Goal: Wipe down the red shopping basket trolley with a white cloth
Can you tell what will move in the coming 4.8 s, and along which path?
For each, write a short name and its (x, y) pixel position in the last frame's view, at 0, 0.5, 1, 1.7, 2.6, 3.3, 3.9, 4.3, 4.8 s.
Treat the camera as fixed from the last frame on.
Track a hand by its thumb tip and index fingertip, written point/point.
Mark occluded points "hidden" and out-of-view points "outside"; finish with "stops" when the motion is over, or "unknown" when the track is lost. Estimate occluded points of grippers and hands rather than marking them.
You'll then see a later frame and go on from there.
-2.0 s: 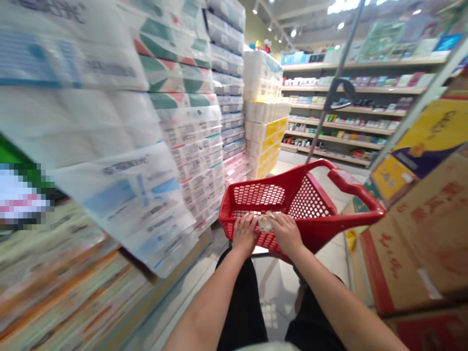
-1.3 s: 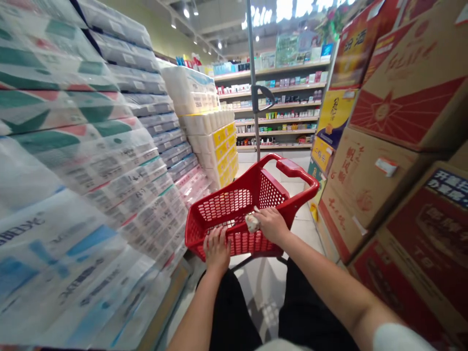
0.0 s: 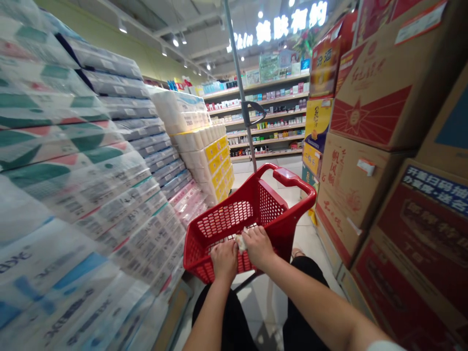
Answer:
white cloth: (242, 242) (244, 249) (244, 247) (248, 241) (250, 238) (252, 235) (253, 241) (252, 243) (256, 240)
right hand: (245, 241)/(243, 236) (244, 252)/(240, 234) (249, 246)/(245, 242) (253, 240)/(248, 231) (257, 239)/(252, 236) (259, 236)/(256, 235) (258, 239)/(253, 235) (255, 251)/(248, 236) (262, 239)/(256, 231)

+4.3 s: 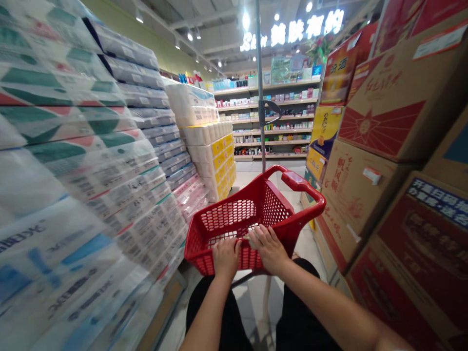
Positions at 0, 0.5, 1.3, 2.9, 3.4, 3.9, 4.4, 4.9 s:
white cloth: (253, 240) (258, 237) (269, 233) (271, 230) (271, 233) (271, 232) (271, 232) (276, 230)
right hand: (256, 248)/(250, 233) (264, 237)/(258, 228) (275, 227)/(270, 223) (274, 224)/(273, 225) (274, 226)/(271, 228) unknown

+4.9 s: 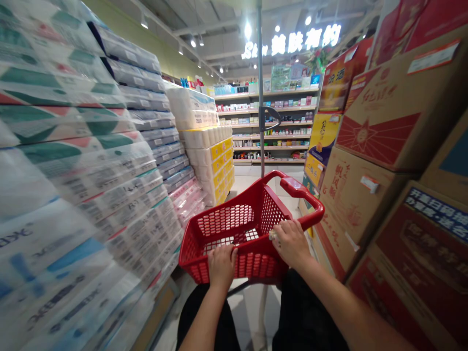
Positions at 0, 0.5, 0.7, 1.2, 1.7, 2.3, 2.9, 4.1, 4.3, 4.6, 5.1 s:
white cloth: (274, 236) (283, 217) (279, 229) (279, 236) (273, 232) (264, 232) (261, 230) (279, 231) (278, 230) (280, 238) (282, 238)
right hand: (276, 233)/(274, 228) (285, 216)/(282, 206) (276, 223)/(282, 226) (278, 229)/(276, 228) (274, 227)/(273, 230) (266, 231)/(266, 235) (265, 230)/(260, 227) (282, 228)/(279, 227) (279, 231)/(277, 224) (286, 238)/(277, 225) (289, 239)/(278, 228)

